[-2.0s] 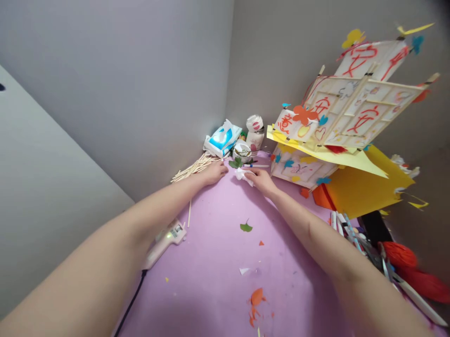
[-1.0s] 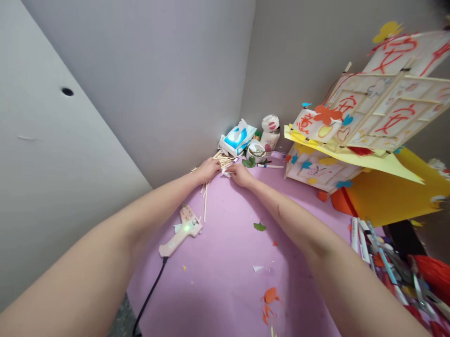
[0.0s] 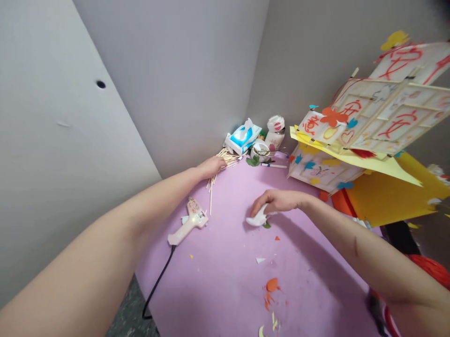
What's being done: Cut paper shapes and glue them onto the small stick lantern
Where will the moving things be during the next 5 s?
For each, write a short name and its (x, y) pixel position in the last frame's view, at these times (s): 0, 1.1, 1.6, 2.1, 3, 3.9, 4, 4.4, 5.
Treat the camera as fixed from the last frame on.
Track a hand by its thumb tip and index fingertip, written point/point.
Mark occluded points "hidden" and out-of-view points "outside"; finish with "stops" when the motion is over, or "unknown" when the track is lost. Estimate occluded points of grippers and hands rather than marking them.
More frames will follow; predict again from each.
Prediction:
white wet wipe: (257, 218) (209, 185) (223, 204) (234, 254) (218, 309) (279, 174) (277, 172) (263, 186) (263, 183)
pile of wooden sticks: (225, 158) hidden (219, 163) (213, 166) stops
right hand: (263, 214)/(251, 217) (217, 190)/(207, 192) (234, 203)/(222, 205) (246, 249)/(227, 257) (225, 297)/(210, 312) (283, 180)/(276, 173) (281, 177)/(275, 171) (268, 192)/(261, 187) (269, 186)/(261, 182)

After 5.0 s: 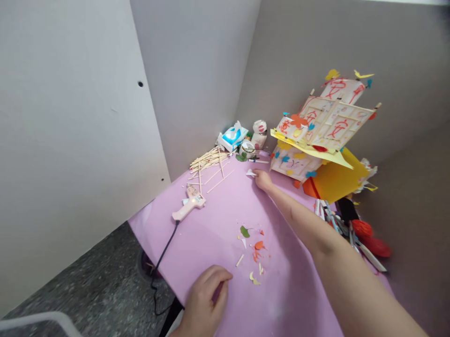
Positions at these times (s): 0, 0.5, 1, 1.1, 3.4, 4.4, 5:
white wet wipe: (251, 173) (228, 219) (241, 211) (241, 234) (268, 208) stops
pale pink glue gun: (190, 204) (190, 204) (190, 204) (190, 204) (190, 204) (191, 201) (200, 211)
green leaf scrap: (245, 231) (245, 231) (245, 231) (248, 248) (250, 263) stops
left hand: (224, 282)/(233, 282) (231, 249)/(239, 247) stops
right hand: (256, 176)/(249, 173) (241, 220)/(223, 216) (253, 218)/(236, 210) (257, 234)/(238, 228) (278, 217)/(265, 205) stops

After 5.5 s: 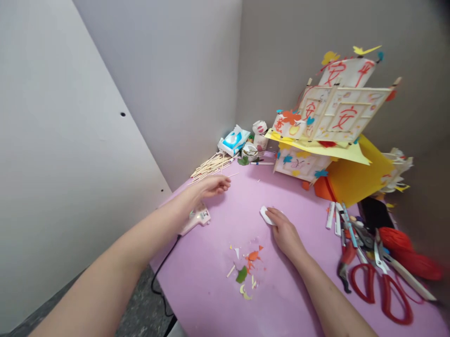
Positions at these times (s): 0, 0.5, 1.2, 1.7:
left hand: (229, 184)/(228, 184) (261, 172)/(257, 171) (268, 176)/(267, 180) unknown

